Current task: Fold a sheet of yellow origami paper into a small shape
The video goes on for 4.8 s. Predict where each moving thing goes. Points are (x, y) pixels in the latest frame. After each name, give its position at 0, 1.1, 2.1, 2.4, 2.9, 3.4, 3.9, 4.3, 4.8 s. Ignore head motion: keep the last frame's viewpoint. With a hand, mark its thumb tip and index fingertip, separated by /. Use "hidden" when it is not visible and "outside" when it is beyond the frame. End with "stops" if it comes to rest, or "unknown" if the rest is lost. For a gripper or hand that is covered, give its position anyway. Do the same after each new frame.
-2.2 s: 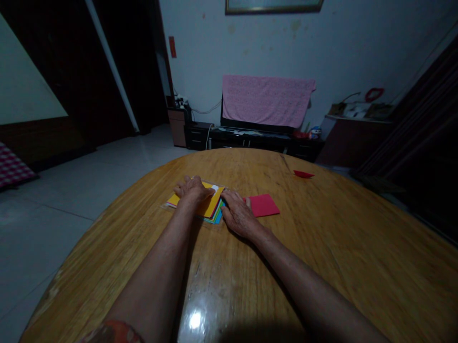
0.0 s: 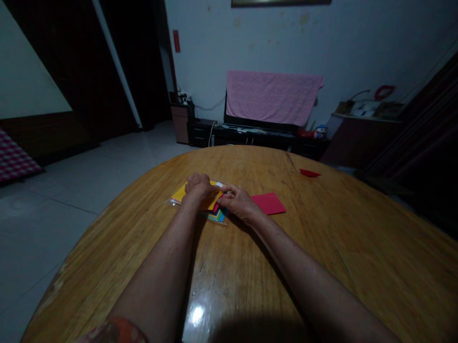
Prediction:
left hand: (219, 187)/(209, 185) (223, 192)/(215, 190) (224, 192)/(216, 190) (225, 193)/(216, 190) (227, 196)/(217, 188) (224, 200)/(221, 190) (217, 202)/(220, 192) (217, 202)/(220, 192) (222, 202)/(220, 191)
right hand: (217, 201)/(219, 193) (217, 200)/(222, 187) (219, 201)/(223, 187) (220, 201)/(223, 188) (223, 204)/(222, 187) (227, 197)/(224, 184) (230, 199)/(229, 193) (228, 199)/(227, 195) (229, 196)/(226, 196)

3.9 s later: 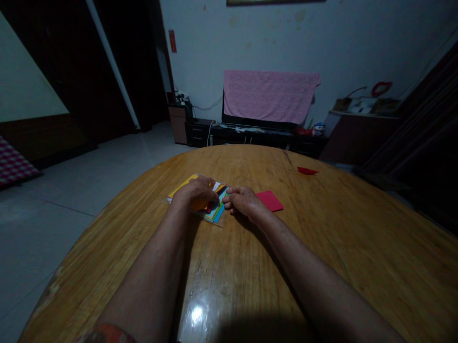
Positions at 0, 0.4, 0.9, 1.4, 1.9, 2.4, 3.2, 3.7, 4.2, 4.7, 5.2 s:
right hand: (227, 198)/(226, 193) (225, 198)/(224, 194) (226, 195)/(223, 195) (227, 195)/(224, 197) (226, 196)/(223, 200) (225, 199)/(219, 209) (224, 198)/(222, 203) (225, 199)/(223, 207) (224, 199)/(223, 206) (225, 200)/(223, 206) (224, 198)/(221, 202)

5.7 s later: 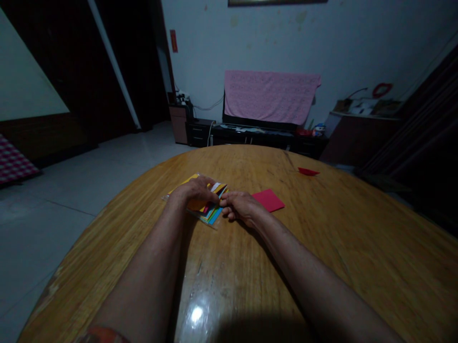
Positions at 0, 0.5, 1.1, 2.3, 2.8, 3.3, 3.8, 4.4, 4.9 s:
pack of colored origami paper in clear plastic: (198, 202) (197, 202) (197, 203) (196, 202) (195, 201) (191, 194) (183, 187) (184, 187) (196, 190)
light blue origami paper: hidden hidden (220, 201) (217, 202) (223, 199) (225, 197) (215, 197) (233, 191) (231, 174)
left hand: (215, 200)/(217, 192) (215, 200)/(217, 191) (215, 200)/(217, 191) (211, 194)/(216, 186) (210, 195)/(217, 189) (209, 194)/(215, 184) (204, 188)/(205, 183) (212, 180)/(202, 187) (190, 182)/(184, 178)
right hand: (225, 201)/(221, 200) (225, 199)/(222, 199) (223, 195)/(217, 201) (224, 197)/(223, 202) (233, 192)/(231, 200) (234, 198)/(233, 201) (224, 196)/(222, 200) (254, 186)/(255, 188) (249, 184)/(249, 184)

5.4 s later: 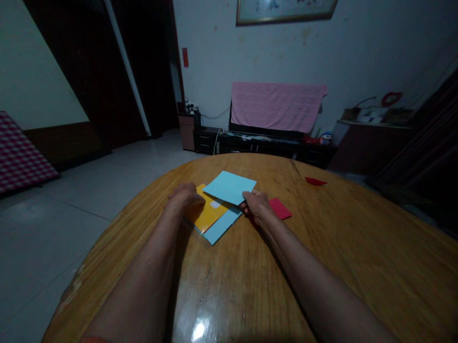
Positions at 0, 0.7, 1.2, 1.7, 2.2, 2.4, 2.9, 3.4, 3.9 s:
pack of colored origami paper in clear plastic: (207, 208) (210, 225) (213, 226) (212, 225) (210, 225) (210, 225) (209, 225) (209, 222) (209, 220)
light blue origami paper: (230, 188) (219, 200) (217, 204) (214, 199) (214, 201) (214, 201) (214, 200) (211, 198) (213, 192)
right hand: (245, 194)/(242, 196) (228, 200)/(225, 204) (229, 214)/(229, 223) (235, 215)/(234, 224) (229, 215)/(226, 216) (229, 214)/(226, 215) (226, 211)/(222, 215) (223, 210)/(221, 212) (221, 209)/(220, 213)

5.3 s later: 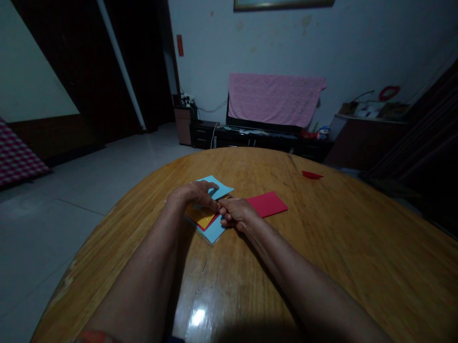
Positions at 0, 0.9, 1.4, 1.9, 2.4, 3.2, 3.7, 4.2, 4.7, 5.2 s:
left hand: (218, 210)/(217, 189) (210, 204)/(217, 194) stops
right hand: (218, 201)/(219, 204) (219, 201)/(219, 206) (221, 203)/(219, 205) (223, 207)/(221, 210) (219, 206)/(215, 205) (218, 206)/(218, 213) stops

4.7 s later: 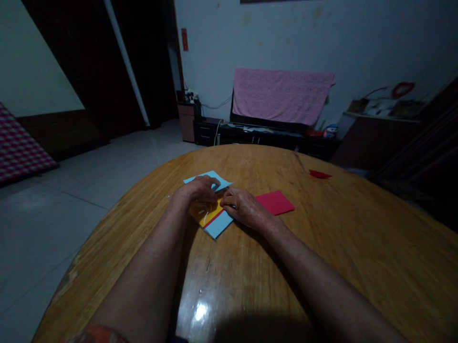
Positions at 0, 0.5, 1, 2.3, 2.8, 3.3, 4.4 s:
light blue origami paper: (210, 180) (210, 180) (210, 180) (210, 179) (211, 183) (212, 187) (198, 192)
yellow origami sheet: hidden hidden hidden (211, 208) (218, 210) (225, 208) (260, 210)
right hand: (225, 206)/(224, 212) (226, 206)/(223, 212) (224, 205)/(225, 212) (226, 205)/(226, 211) (237, 206)/(234, 210) (249, 206)/(246, 208) (274, 193)/(276, 179)

